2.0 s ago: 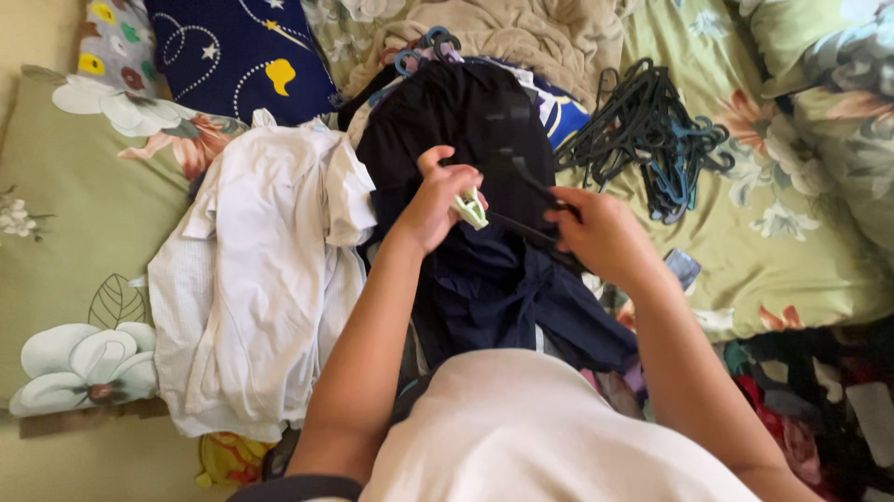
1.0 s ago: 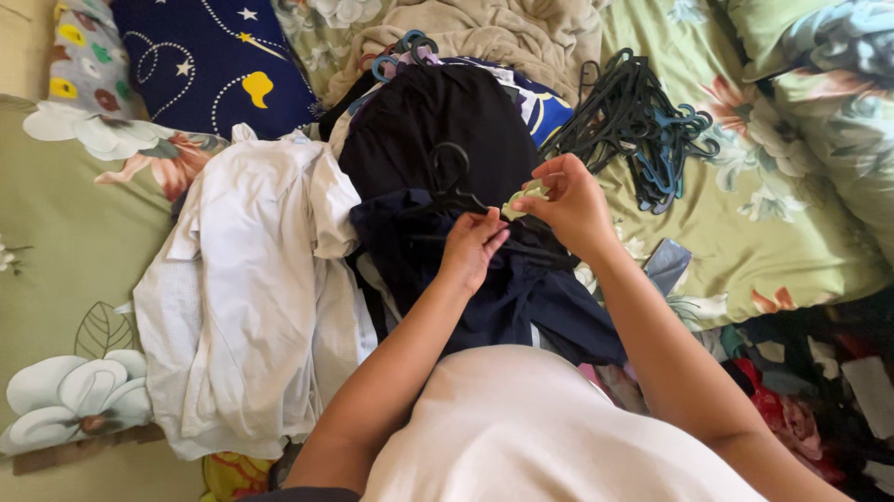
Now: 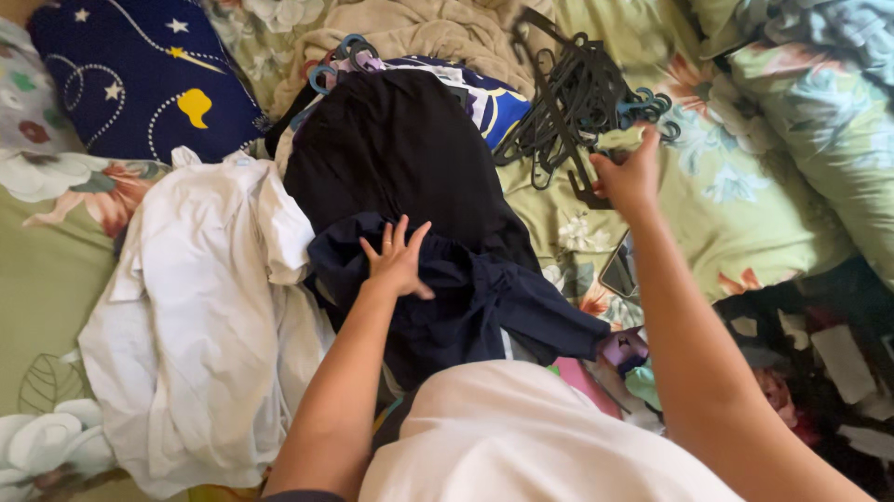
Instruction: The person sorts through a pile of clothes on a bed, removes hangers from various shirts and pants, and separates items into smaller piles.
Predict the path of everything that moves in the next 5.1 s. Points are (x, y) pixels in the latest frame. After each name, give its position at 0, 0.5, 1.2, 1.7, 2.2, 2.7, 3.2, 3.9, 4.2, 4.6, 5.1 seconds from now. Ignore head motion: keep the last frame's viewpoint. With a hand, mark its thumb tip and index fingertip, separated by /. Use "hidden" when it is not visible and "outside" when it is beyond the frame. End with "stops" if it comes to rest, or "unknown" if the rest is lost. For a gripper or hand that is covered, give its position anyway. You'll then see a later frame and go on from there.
pale green clothespin: (537, 181) (544, 144) stops
navy blue pants: (454, 300) (426, 311) (336, 320) (229, 308) (144, 291) (180, 303) stops
black pants: (398, 153) (398, 153) (398, 153) (398, 153) (398, 153) (401, 206) (424, 252) (435, 274) (461, 287) (473, 275) (468, 288)
blue plastic hanger: (323, 79) (323, 79) (323, 79) (323, 79) (323, 79) (323, 79) (406, 183) (462, 209) (475, 229) (501, 208) (447, 254)
left hand: (428, 291)/(421, 227) (337, 268)/(321, 252) (295, 256)/(257, 195) (246, 325)/(189, 291) (137, 354)/(110, 332) (340, 246)/(323, 210) (381, 231)/(373, 215) (466, 297)/(450, 299) (457, 301)/(445, 295) (461, 321)/(439, 306) (398, 236)/(413, 229)
right hand: (591, 155)/(632, 126) (465, 257)/(473, 200) (311, 283)/(278, 186) (96, 164)/(85, 178) (236, 106)/(232, 116) (396, 218)/(410, 203) (427, 281)/(446, 259) (453, 204)/(465, 216) (466, 211)/(487, 218) (527, 165)/(528, 183) (483, 196)/(487, 220)

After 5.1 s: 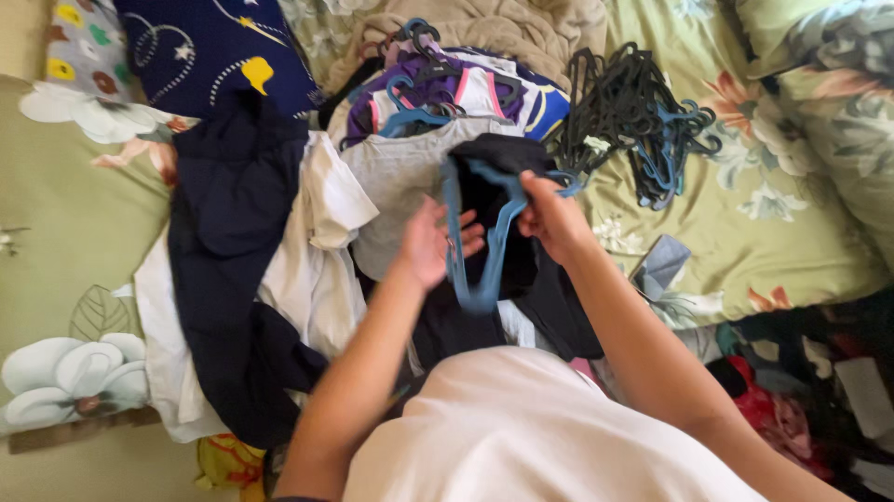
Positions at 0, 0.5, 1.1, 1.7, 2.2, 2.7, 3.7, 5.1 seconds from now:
black pants: (510, 258) (498, 253) (498, 247) (519, 255) (497, 252) (479, 258) (256, 290) (269, 252)
blue plastic hanger: (486, 230) (456, 231) (454, 260) (605, 133) (608, 124) stops
left hand: (444, 205)/(456, 202) (402, 193)/(409, 192) (414, 195)/(435, 188) (496, 212)/(472, 173) (468, 303)/(483, 250) (450, 224)/(443, 186) (419, 336)/(297, 296) (306, 308)/(330, 311)
right hand: (530, 175)/(531, 199) (505, 217)/(505, 207) (524, 187)/(531, 167) (586, 179)/(584, 188) (486, 325)/(498, 287) (493, 225)/(498, 206) (259, 198)/(253, 187) (364, 340)/(383, 302)

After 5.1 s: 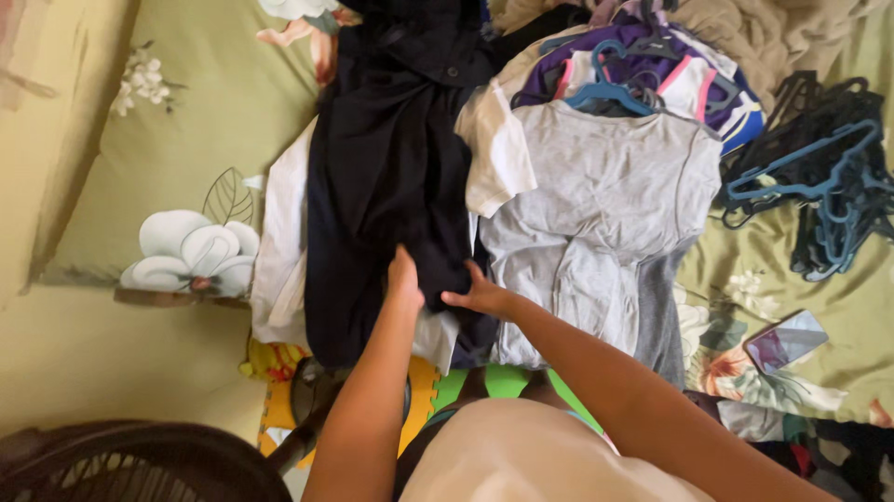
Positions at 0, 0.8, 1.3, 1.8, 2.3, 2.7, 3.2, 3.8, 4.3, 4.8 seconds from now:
black pants: (398, 181) (383, 166) stops
light gray leggings: (594, 223) (594, 223) (587, 226) (634, 336) (662, 333) (662, 346) (620, 346) (630, 325) (625, 301) (490, 230)
blue plastic hanger: (609, 93) (609, 93) (623, 115) (686, 239) (740, 263) (688, 282) (752, 203) (714, 252) (795, 183) (795, 183)
left hand: (399, 242)/(415, 252) (396, 249)/(335, 228) (482, 192)/(493, 171) (610, 228)/(624, 205) (627, 307)/(640, 282) (678, 334)/(656, 264) (656, 269)/(625, 266) (677, 216)/(653, 220) (649, 221)/(626, 216) (319, 251)/(381, 176)
right hand: (445, 299)/(470, 266) (573, 150)/(592, 120) (633, 150)/(649, 137) (693, 194)/(706, 192) (732, 220)/(742, 242) (788, 230)/(723, 250) (860, 280)/(796, 259) (734, 271)/(714, 278) (665, 245)/(672, 196) (493, 275)/(474, 253)

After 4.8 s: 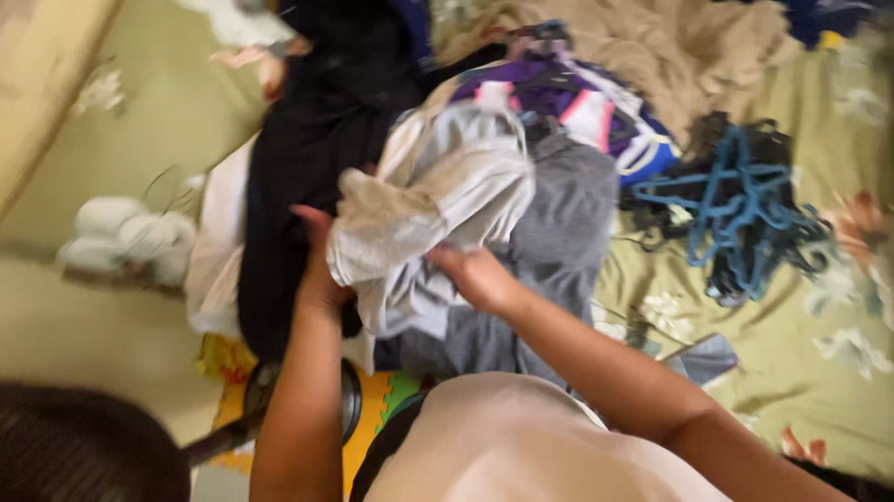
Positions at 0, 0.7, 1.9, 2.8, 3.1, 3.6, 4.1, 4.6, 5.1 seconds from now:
light gray leggings: (426, 209) (384, 128) stops
dark gray sweatpants: (552, 237) (552, 237) (518, 326) (537, 295) (499, 295) (373, 211) (303, 191) stops
black plastic hanger: (549, 131) (549, 131) (604, 281) hidden hidden hidden hidden hidden hidden
black pants: hidden hidden (565, 213) (565, 213) (565, 213) (565, 213) (565, 213) (448, 254) (460, 251)
dark gray plastic hanger: hidden hidden hidden hidden hidden hidden (466, 235) (466, 235) (519, 246)
left hand: (267, 213)/(331, 159) (372, 217)/(346, 189) (522, 268)/(525, 253) (522, 203)/(523, 195) (478, 221)/(474, 178) (370, 310)/(388, 284) (309, 214)/(262, 172) (433, 278)/(421, 230) (474, 261)/(454, 209)
right hand: (437, 258)/(421, 239) (485, 134)/(511, 114) (629, 224)/(625, 230) (583, 267)/(595, 227) (505, 240)/(509, 217) (381, 90)/(358, 105) (395, 52)/(413, 46) (527, 253)/(539, 232) (548, 237)/(551, 237)

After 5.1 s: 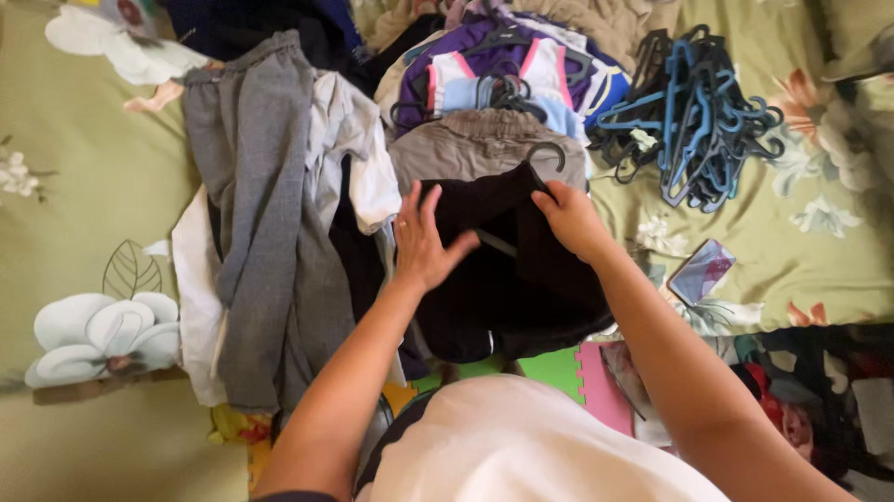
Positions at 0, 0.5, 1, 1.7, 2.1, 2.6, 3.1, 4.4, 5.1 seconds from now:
black pants: (510, 272) (513, 315) (515, 307) (535, 298) (561, 282) (543, 271) (492, 294) (242, 201) (242, 201)
dark gray plastic hanger: (514, 216) hidden hidden (676, 146) (649, 114) hidden hidden hidden hidden
taupe brown pants: (482, 151) (482, 151) (482, 151) (482, 151) (482, 151) (482, 151) (482, 151) (482, 151) (481, 235)
black plastic hanger: (510, 100) (510, 100) (510, 100) (510, 100) (510, 100) (510, 100) (510, 100) (510, 100) (520, 175)
left hand: (465, 241)/(431, 194) (471, 224)/(473, 229) (439, 205)/(439, 200) (436, 227)/(441, 212) (512, 224)/(502, 216) (490, 184)/(483, 186) (498, 277)/(487, 229) (355, 302)/(312, 250) (437, 230)/(401, 168)
right hand: (535, 196)/(537, 195) (491, 261)/(499, 242) (512, 276)/(503, 258) (658, 171)/(674, 162) (649, 146)/(650, 143) (539, 199)/(524, 211) (486, 233)/(463, 203) (438, 91)/(460, 83) (497, 206)/(493, 186)

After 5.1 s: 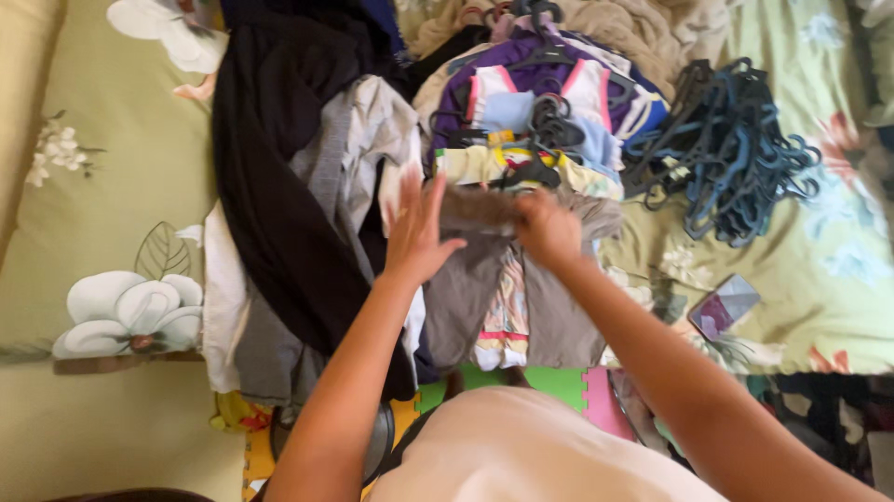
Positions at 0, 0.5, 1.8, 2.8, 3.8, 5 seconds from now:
taupe brown pants: (503, 251) (521, 291) (525, 300) (549, 289) (490, 306) (314, 186)
black plastic hanger: (546, 192) (551, 243) (641, 222) (668, 292) hidden hidden
left hand: (459, 242)/(428, 177) (501, 269)/(521, 261) (474, 261)/(480, 242) (529, 215)/(497, 186) (408, 222)/(383, 220) (317, 280)/(293, 260)
right hand: (521, 223)/(520, 203) (534, 245)/(538, 250) (705, 175)/(668, 199) (664, 240)/(648, 241) (535, 312)/(543, 263) unknown

